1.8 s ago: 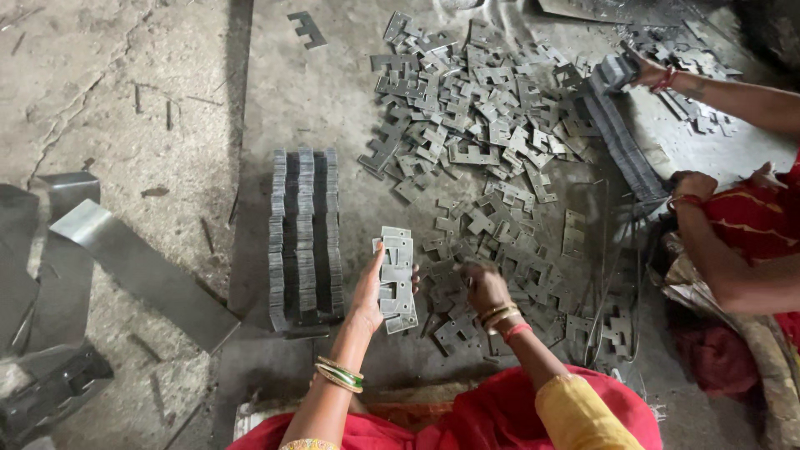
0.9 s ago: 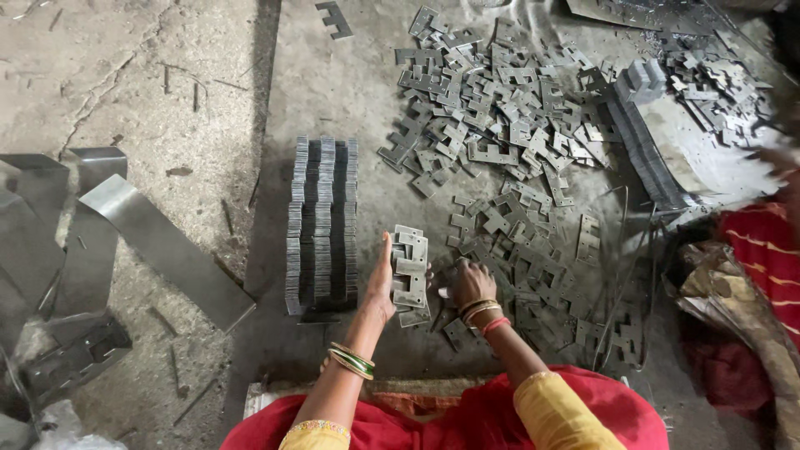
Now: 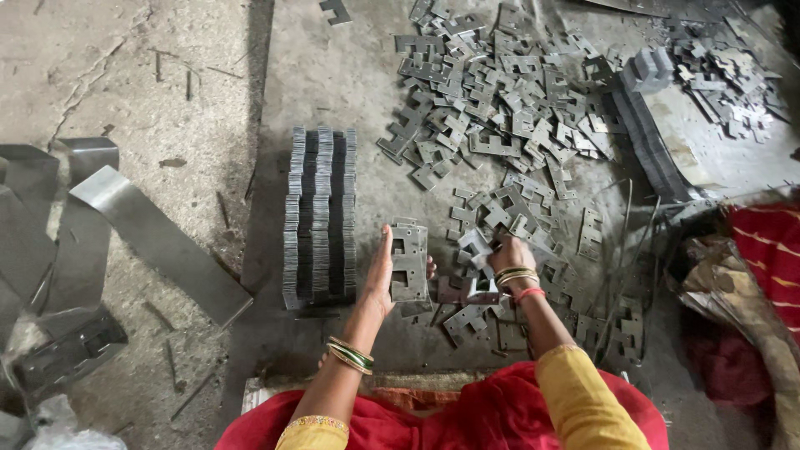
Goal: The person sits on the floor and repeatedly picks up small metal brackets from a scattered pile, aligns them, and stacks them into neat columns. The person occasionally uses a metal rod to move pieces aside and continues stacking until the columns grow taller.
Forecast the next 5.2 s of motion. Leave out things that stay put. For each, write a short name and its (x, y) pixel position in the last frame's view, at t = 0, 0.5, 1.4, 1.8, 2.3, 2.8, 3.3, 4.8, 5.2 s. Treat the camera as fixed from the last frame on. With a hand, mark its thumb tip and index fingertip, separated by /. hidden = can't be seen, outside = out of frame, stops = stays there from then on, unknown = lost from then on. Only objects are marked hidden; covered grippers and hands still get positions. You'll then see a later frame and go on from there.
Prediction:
left hand: (383, 226)/(420, 240) (382, 223)/(399, 229) (381, 230)/(396, 238) (385, 232)/(385, 238) (375, 229)/(415, 244) (381, 227)/(395, 235) (376, 225)/(410, 238) (390, 233)/(379, 246) (381, 229)/(399, 241)
right hand: (490, 252)/(496, 239) (473, 283)/(459, 270) (464, 312)/(457, 288) (477, 259)/(477, 249) (486, 277)/(492, 273) (469, 264)/(466, 251) (477, 330)/(463, 302) (477, 253)/(477, 250) (454, 247)/(472, 240)

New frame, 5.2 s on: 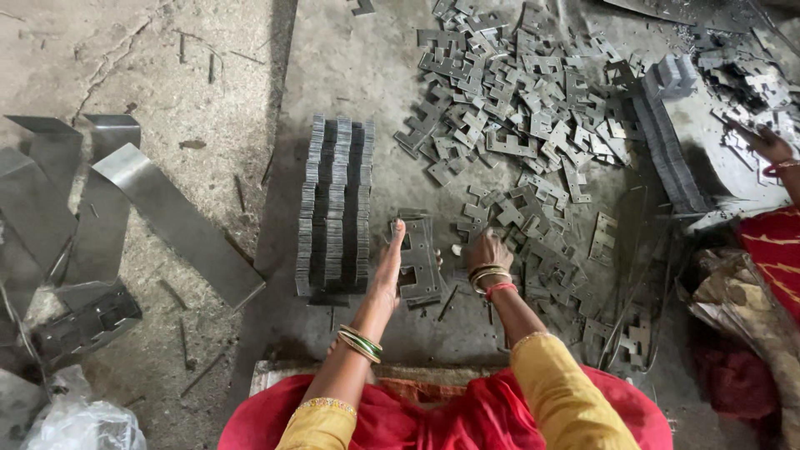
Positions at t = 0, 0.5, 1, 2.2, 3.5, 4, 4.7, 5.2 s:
bunch of E-shaped metal brackets: (418, 260) (413, 261) (433, 270) (435, 306) (427, 286) (319, 295) (332, 294) (327, 289)
thin bunch of E-shaped metal brackets: hidden hidden hidden hidden hidden hidden (346, 234) (327, 248)
left hand: (397, 223)/(413, 236) (394, 223)/(415, 231) (431, 294)/(429, 276) (402, 264)/(422, 259) (280, 254)/(283, 255) (277, 275)/(284, 275) (295, 282)/(299, 259) (306, 286)/(302, 264)
right hand: (467, 246)/(485, 240) (461, 250)/(464, 229) (462, 309)/(481, 272) (444, 320)/(461, 283) (408, 304)/(422, 297) (337, 324)/(339, 273) (371, 246)/(363, 229) (349, 277)/(352, 249)

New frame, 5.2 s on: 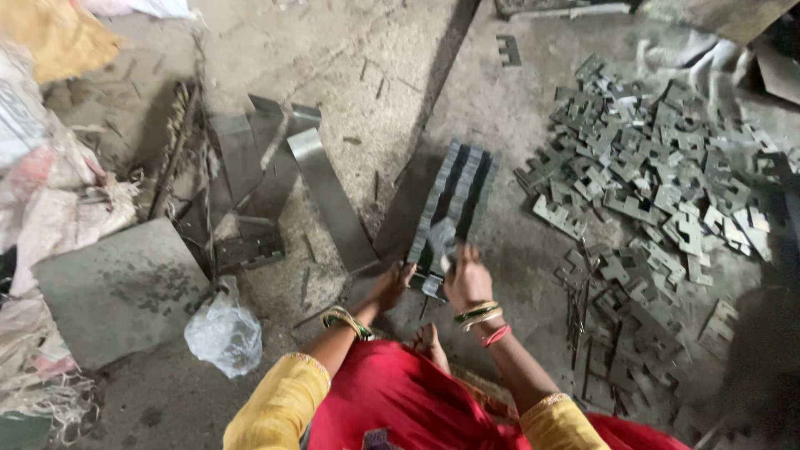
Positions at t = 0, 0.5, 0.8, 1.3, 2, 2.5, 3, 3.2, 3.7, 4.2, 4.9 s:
thin bunch of E-shaped metal brackets: (442, 243) (453, 231) (468, 253) (478, 286) (473, 260) (515, 312) (500, 292) (476, 294) (502, 298) (507, 298) (439, 282)
left hand: (413, 275)/(414, 256) (410, 277)/(414, 261) (410, 266)/(409, 255) (409, 256)/(406, 249) (406, 275)/(399, 252) (403, 261)/(394, 248) (410, 267)/(402, 248) (413, 272)/(404, 250) (403, 276)/(405, 265) (400, 266)/(409, 263) (397, 267)/(412, 261)
right hand: (453, 271)/(462, 249) (452, 262)/(465, 244) (470, 272)/(476, 256) (473, 292)/(482, 279) (468, 291)/(486, 256) (511, 310)/(524, 299) (483, 300)/(514, 281) (470, 297)/(494, 274) (509, 312)/(511, 298) (506, 310)/(521, 293) (448, 296)/(440, 280)

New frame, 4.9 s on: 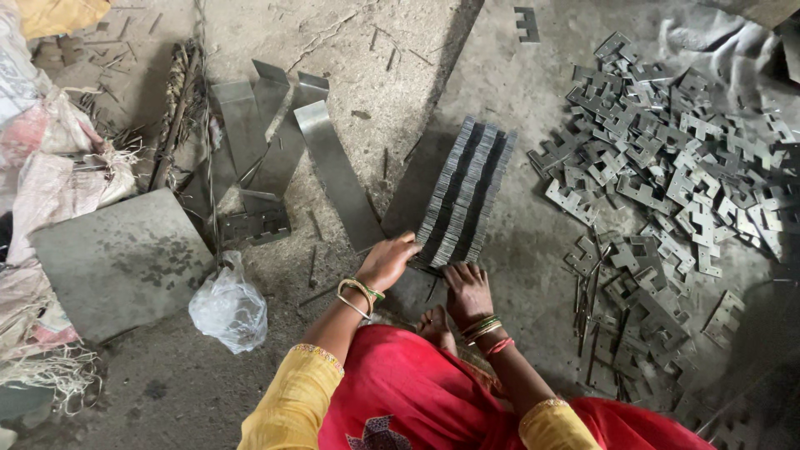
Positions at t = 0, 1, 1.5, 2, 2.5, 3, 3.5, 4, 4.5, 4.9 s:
bunch of E-shaped metal brackets: (439, 264) (443, 284) stops
E-shaped metal bracket: hidden hidden hidden hidden hidden hidden (515, 166) (516, 259) stops
left hand: (402, 255)/(418, 249) (413, 268)/(413, 247) (416, 266)/(412, 247) (492, 346)/(482, 331) (529, 419)/(535, 386) (539, 409)/(560, 390) (559, 343)/(558, 335) (551, 375)/(551, 357) (554, 372)/(552, 354) (557, 372)/(556, 354)
right hand: (453, 286)/(445, 269) (430, 298)/(434, 255) (434, 299)/(433, 261) (552, 360)/(567, 334) (744, 415)/(761, 402) (747, 388)/(756, 386) (667, 349)/(687, 338) outside outside (772, 382)/(782, 386)

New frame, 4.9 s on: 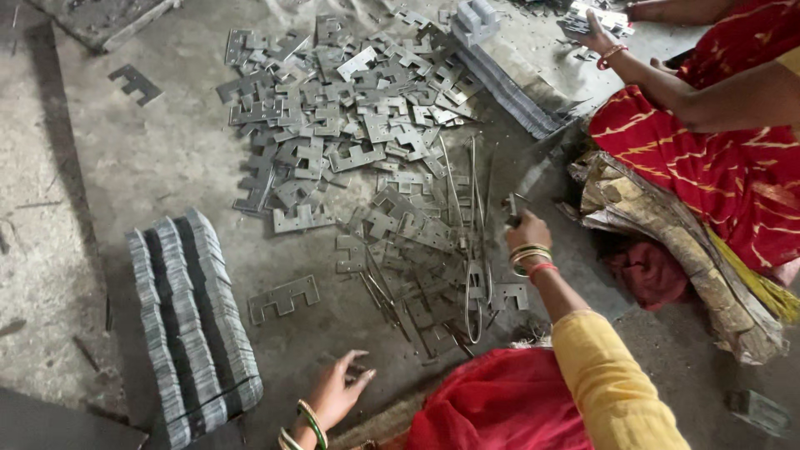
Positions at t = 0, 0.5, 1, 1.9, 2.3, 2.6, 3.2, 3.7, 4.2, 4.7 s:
long bent metal rod: (475, 244) (464, 246) (452, 248) (452, 248) (452, 248) (452, 248) (452, 248) (470, 233) (473, 214) (549, 215)
long bent metal rod: (488, 225) (488, 225) (488, 225) (488, 225) (488, 225) (479, 206) (489, 196) (511, 198) stops
right hand: (506, 226)/(513, 222) (459, 244)/(484, 230) (464, 274)/(484, 271) (493, 251)/(503, 241) (497, 260)/(504, 257) (503, 255)/(514, 252) (515, 243)/(522, 235) (493, 289)/(502, 283) (498, 249)/(499, 251) (567, 251)/(577, 250)

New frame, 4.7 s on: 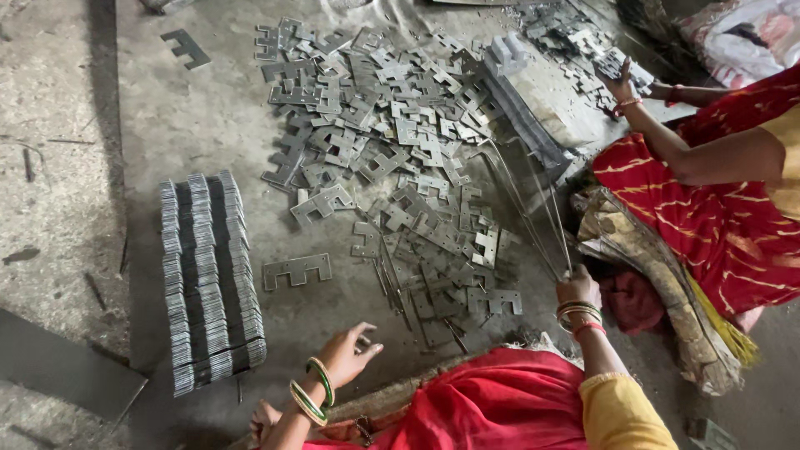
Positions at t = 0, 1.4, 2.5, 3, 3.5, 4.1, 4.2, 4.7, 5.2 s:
long bent metal rod: (559, 231) (540, 220) (526, 212) (531, 226) stops
long bent metal rod: (525, 219) (525, 219) (512, 196) (518, 221) stops
E-shaped metal bracket: hidden hidden hidden hidden hidden (436, 330) (427, 357) (406, 292) (345, 310)
left hand: (381, 348)/(373, 330) (376, 352)/(372, 335) (377, 350)/(371, 333) (376, 352)/(370, 334) (377, 346)/(367, 329) (364, 327)/(354, 320) (363, 326)/(355, 321) (350, 311)/(362, 313) (325, 299)/(339, 291)
right hand: (564, 270)/(572, 270) (504, 248)/(519, 248) (524, 241)/(534, 237) (462, 234)/(464, 227) (513, 293)/(517, 293) (454, 323)/(441, 320) (445, 338)/(431, 336) (432, 303)/(420, 285) (412, 296)/(410, 285)

